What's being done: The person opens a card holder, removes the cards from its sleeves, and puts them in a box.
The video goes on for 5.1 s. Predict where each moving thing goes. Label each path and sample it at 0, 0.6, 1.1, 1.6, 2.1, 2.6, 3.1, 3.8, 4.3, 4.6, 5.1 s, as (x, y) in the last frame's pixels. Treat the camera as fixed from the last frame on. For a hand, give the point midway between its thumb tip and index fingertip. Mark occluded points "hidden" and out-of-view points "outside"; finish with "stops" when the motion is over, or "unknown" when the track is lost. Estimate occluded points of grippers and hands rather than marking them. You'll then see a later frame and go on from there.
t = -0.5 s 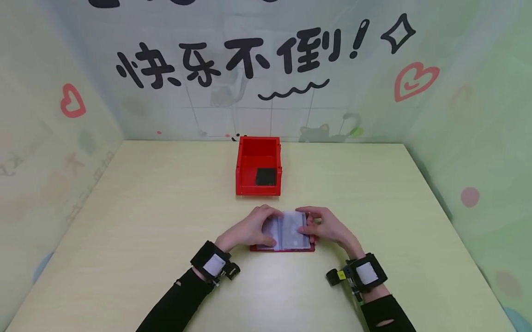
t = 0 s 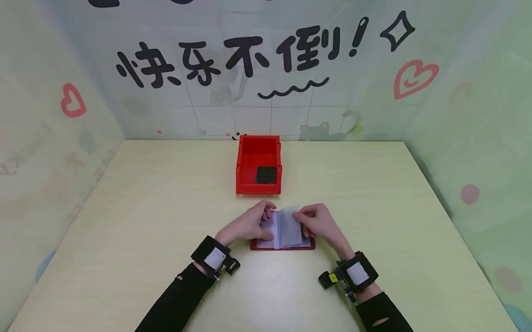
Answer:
black VIP card: hidden (296, 231) (296, 231) (296, 231) (296, 231) (296, 230) (296, 230) (294, 229) (290, 230) (286, 230) (275, 224)
left hand: (271, 220) (265, 206) (262, 212) (263, 212) (276, 215) (278, 215) (282, 222) (280, 225) (280, 229) (276, 226) (271, 216)
right hand: (289, 216) (276, 219) (284, 220) (294, 218) stops

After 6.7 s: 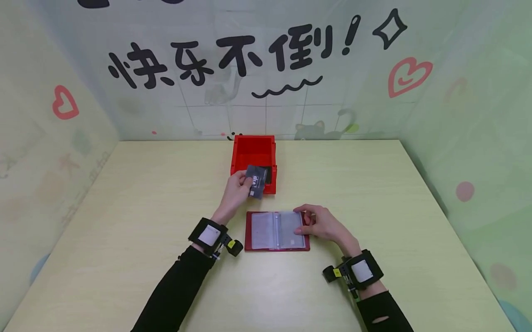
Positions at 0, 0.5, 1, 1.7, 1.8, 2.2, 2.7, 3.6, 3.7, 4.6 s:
black VIP card: (256, 182) (257, 167) (260, 168) (262, 173) stops
left hand: (249, 174) (250, 161) (258, 170) (260, 181) (260, 182) (261, 179) (268, 222) (266, 220) (266, 218) (264, 216)

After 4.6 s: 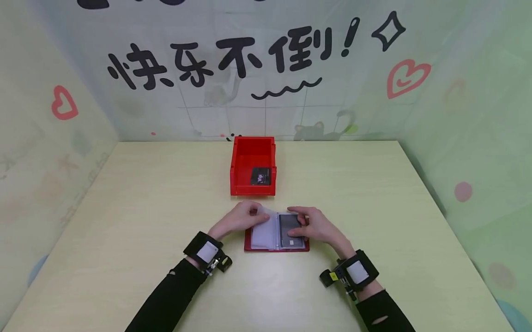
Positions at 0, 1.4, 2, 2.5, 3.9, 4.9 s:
red card holder with clear sleeves: (277, 232) (267, 230) stops
plain black chip card: (291, 231) (291, 231) (291, 231) (281, 228) (277, 228) (267, 226)

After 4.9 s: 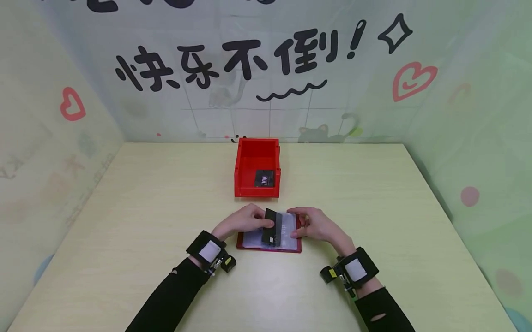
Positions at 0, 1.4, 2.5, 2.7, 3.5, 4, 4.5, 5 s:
plain black chip card: (272, 228) (260, 206) (263, 171) (264, 172) (266, 178) stops
left hand: (268, 224) (259, 200) (256, 165) (258, 169) (260, 180) (264, 183) (266, 203) (269, 227)

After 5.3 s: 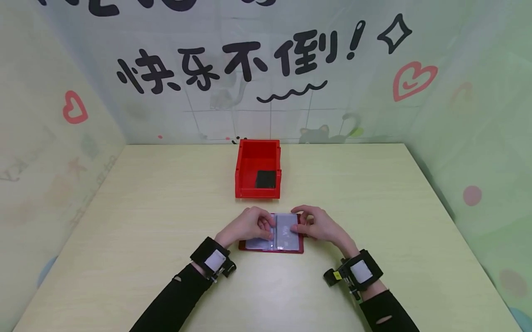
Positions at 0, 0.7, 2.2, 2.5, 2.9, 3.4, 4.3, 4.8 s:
left hand: (270, 230) (270, 230) (263, 217) (256, 214) (258, 218) (271, 217) stops
right hand: (287, 219) (288, 216) (277, 230) (285, 222) (288, 221) stops

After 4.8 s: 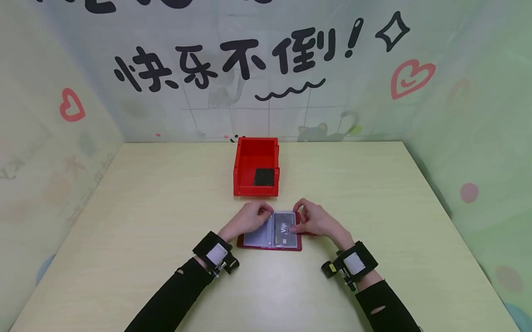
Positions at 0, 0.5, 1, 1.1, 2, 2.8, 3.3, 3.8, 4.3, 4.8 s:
black VIP card: (285, 231) (285, 230) (285, 230) (285, 230) (284, 229) (279, 229) (267, 226) (261, 219) (261, 197) (260, 174)
left hand: (269, 212) (270, 215) (273, 220) (273, 222) (273, 224) (270, 222) (265, 219) (259, 211) (257, 190) (255, 166)

